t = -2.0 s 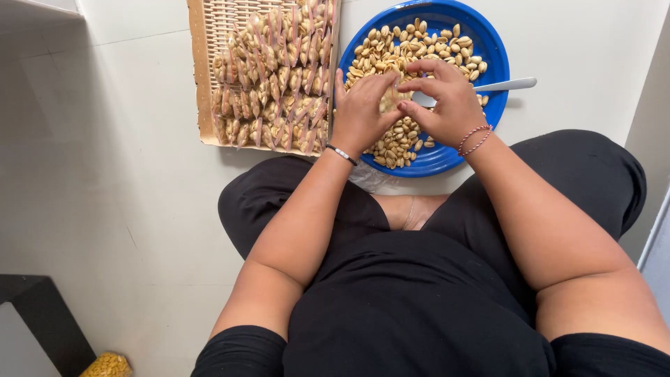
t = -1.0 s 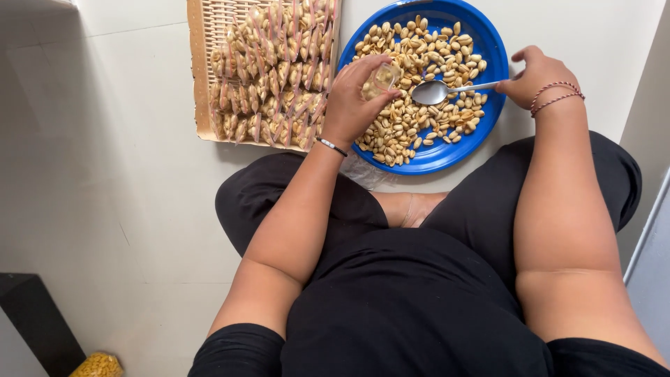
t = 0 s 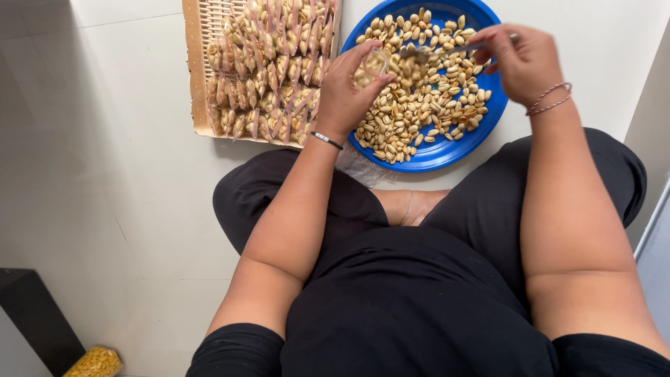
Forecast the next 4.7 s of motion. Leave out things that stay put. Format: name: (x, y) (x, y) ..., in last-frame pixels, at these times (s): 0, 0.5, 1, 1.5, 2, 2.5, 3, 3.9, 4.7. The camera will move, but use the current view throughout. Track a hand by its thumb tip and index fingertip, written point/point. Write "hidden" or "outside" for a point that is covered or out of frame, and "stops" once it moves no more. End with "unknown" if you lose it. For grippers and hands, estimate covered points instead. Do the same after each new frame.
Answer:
metal spoon: (456, 48) (461, 61) (482, 55) (474, 52) (441, 81) (474, 81) (476, 79) (439, 91) (457, 71)
small clear plastic bag: (373, 67) (374, 67) (380, 74) (384, 79) (393, 88) (397, 85) (399, 83) (394, 89) (363, 60)
left hand: (393, 79)/(379, 43) (394, 80)/(382, 46) (394, 87)/(387, 52) (394, 93)/(391, 57) (407, 103)/(404, 67) (413, 99)/(406, 62) (410, 98)/(404, 70) (413, 99)/(404, 72) (384, 69)/(372, 38)
right hand: (489, 31)/(474, 40) (494, 34)/(483, 47) (543, 4)/(511, 29) (537, 6)/(508, 28) (453, 63)/(458, 66) (512, 51)/(514, 63) (513, 53)/(517, 66) (456, 79)/(464, 78) (485, 37)/(474, 53)

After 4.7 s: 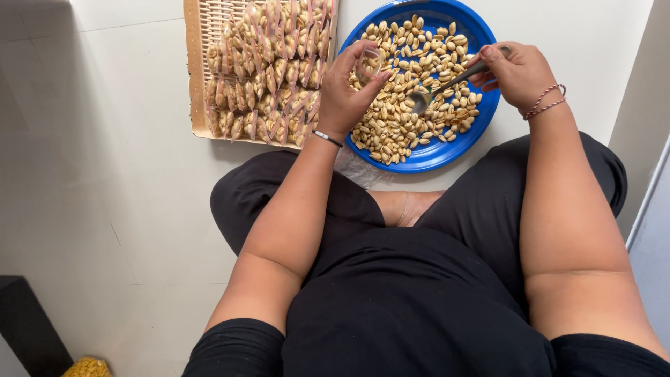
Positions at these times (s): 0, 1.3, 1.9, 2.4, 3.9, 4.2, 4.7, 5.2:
metal spoon: (456, 80) (462, 84) (431, 97) (486, 58) (432, 95) (431, 96) (493, 69) (465, 80)
small clear plastic bag: (368, 66) (392, 85) (390, 94) (385, 81) (381, 93) (382, 94) (386, 86) (383, 96)
left hand: (388, 75)/(377, 45) (401, 96)/(400, 68) (405, 101)/(404, 70) (395, 90)/(392, 62) (396, 98)/(400, 69) (395, 99)/(400, 70) (382, 95)/(402, 64) (372, 96)/(399, 52)
right hand: (484, 48)/(473, 63) (489, 73)/(496, 74) (443, 99)/(449, 99) (515, 33)/(510, 42) (454, 91)/(462, 88) (447, 94)/(452, 95) (541, 37)/(536, 45) (489, 74)/(496, 66)

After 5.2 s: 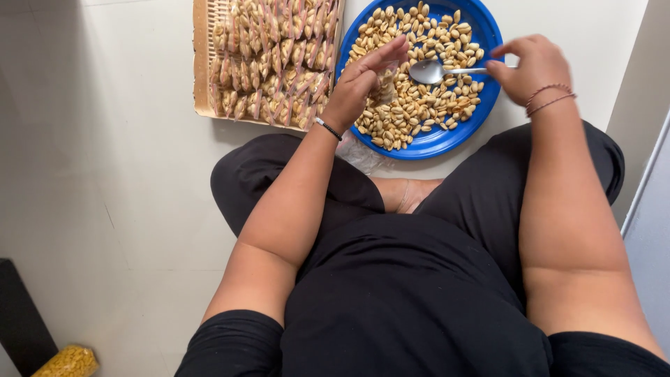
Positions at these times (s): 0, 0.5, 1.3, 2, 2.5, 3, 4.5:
small clear plastic bag: (385, 84) (389, 115) (389, 116) (388, 110) (390, 110) (389, 112) (387, 81)
left hand: (374, 84)/(403, 39) (390, 101)/(391, 94) (386, 107)/(390, 100) (380, 100)/(381, 96) (383, 100)/(384, 100) (385, 101)/(387, 102) (385, 94)/(383, 63)
right hand: (491, 66)/(497, 58) (389, 113)/(396, 100) (393, 108)/(395, 108) (400, 98)/(400, 96) (399, 103)/(399, 101) (394, 102)/(397, 102) (395, 98)/(395, 85)

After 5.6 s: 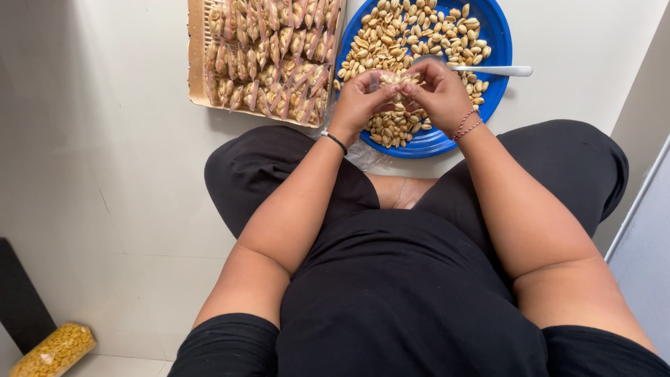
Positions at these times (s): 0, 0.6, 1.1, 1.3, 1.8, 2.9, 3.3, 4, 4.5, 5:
small clear plastic bag: (399, 83) (397, 86) (399, 81) (397, 96) (401, 71) hidden hidden hidden hidden hidden
left hand: (394, 89)/(393, 78) (389, 85)/(390, 71) (397, 89)/(388, 68) (399, 97)/(390, 66) (403, 91)/(383, 65) (298, 48)/(314, 45) (297, 46)/(312, 37) (389, 101)/(392, 94) (383, 106)/(386, 102) (400, 94)/(398, 96)
right hand: (403, 89)/(407, 76) (396, 96)/(400, 88) (409, 79)/(412, 77) (403, 82)/(404, 75) (422, 61)/(422, 61) (385, 90)/(385, 89) (347, 123)/(351, 118) (428, 85)/(415, 91) (409, 100)/(403, 96) (406, 101)/(411, 100)

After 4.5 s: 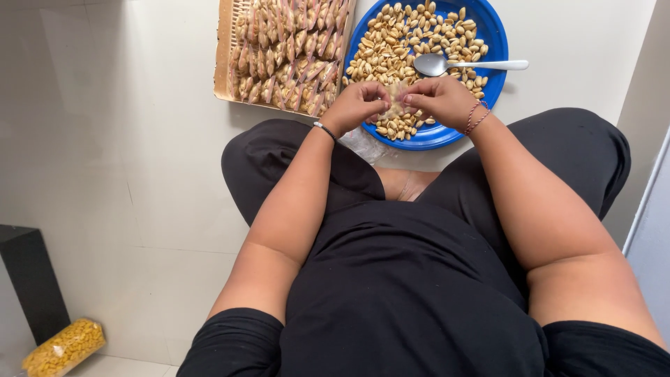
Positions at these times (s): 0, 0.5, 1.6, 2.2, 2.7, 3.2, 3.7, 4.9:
left hand: (384, 107)/(388, 104) (401, 96)/(399, 98) (394, 102)/(400, 105) (390, 101)/(388, 112) (399, 108)/(403, 74) (394, 107)/(397, 74) (400, 97)/(394, 69) (409, 106)/(407, 87)
right hand: (410, 101)/(404, 97) (407, 102)/(412, 102) (409, 104)/(408, 102) (408, 100)/(404, 97) (412, 99)/(403, 99) (402, 102)/(403, 103) (404, 95)/(399, 75) (404, 100)/(401, 96)

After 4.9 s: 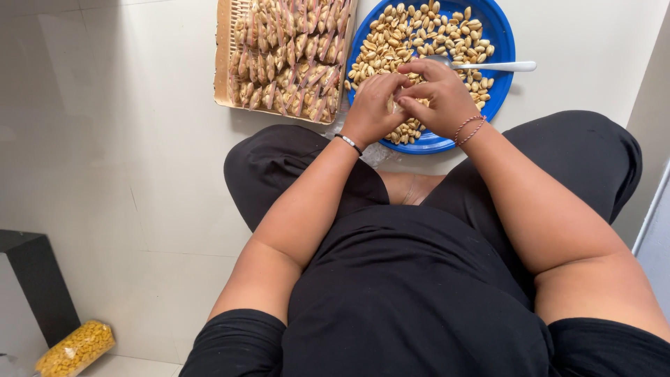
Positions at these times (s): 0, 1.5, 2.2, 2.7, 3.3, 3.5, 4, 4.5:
metal spoon: (478, 66) (478, 66) (457, 57) (466, 65) (467, 110) (460, 101) (465, 83) (487, 65)
small clear plastic bag: (396, 102) (381, 76) (372, 57) (370, 58) (369, 56) (367, 57) (367, 58) (379, 67)
left hand: (409, 106)/(406, 87) (395, 88)/(390, 55) (385, 72)/(375, 37) (384, 71)/(374, 38) (384, 68)/(374, 35) (384, 69)/(374, 36) (384, 70)/(372, 37) (390, 80)/(385, 48)
right hand: (403, 100)/(401, 96) (507, 46)/(521, 15) (479, 30)/(472, 49) (484, 47)/(486, 52) (488, 76)/(487, 88) (468, 67)/(469, 89) (506, 42)/(501, 63) (552, 16)/(526, 42)

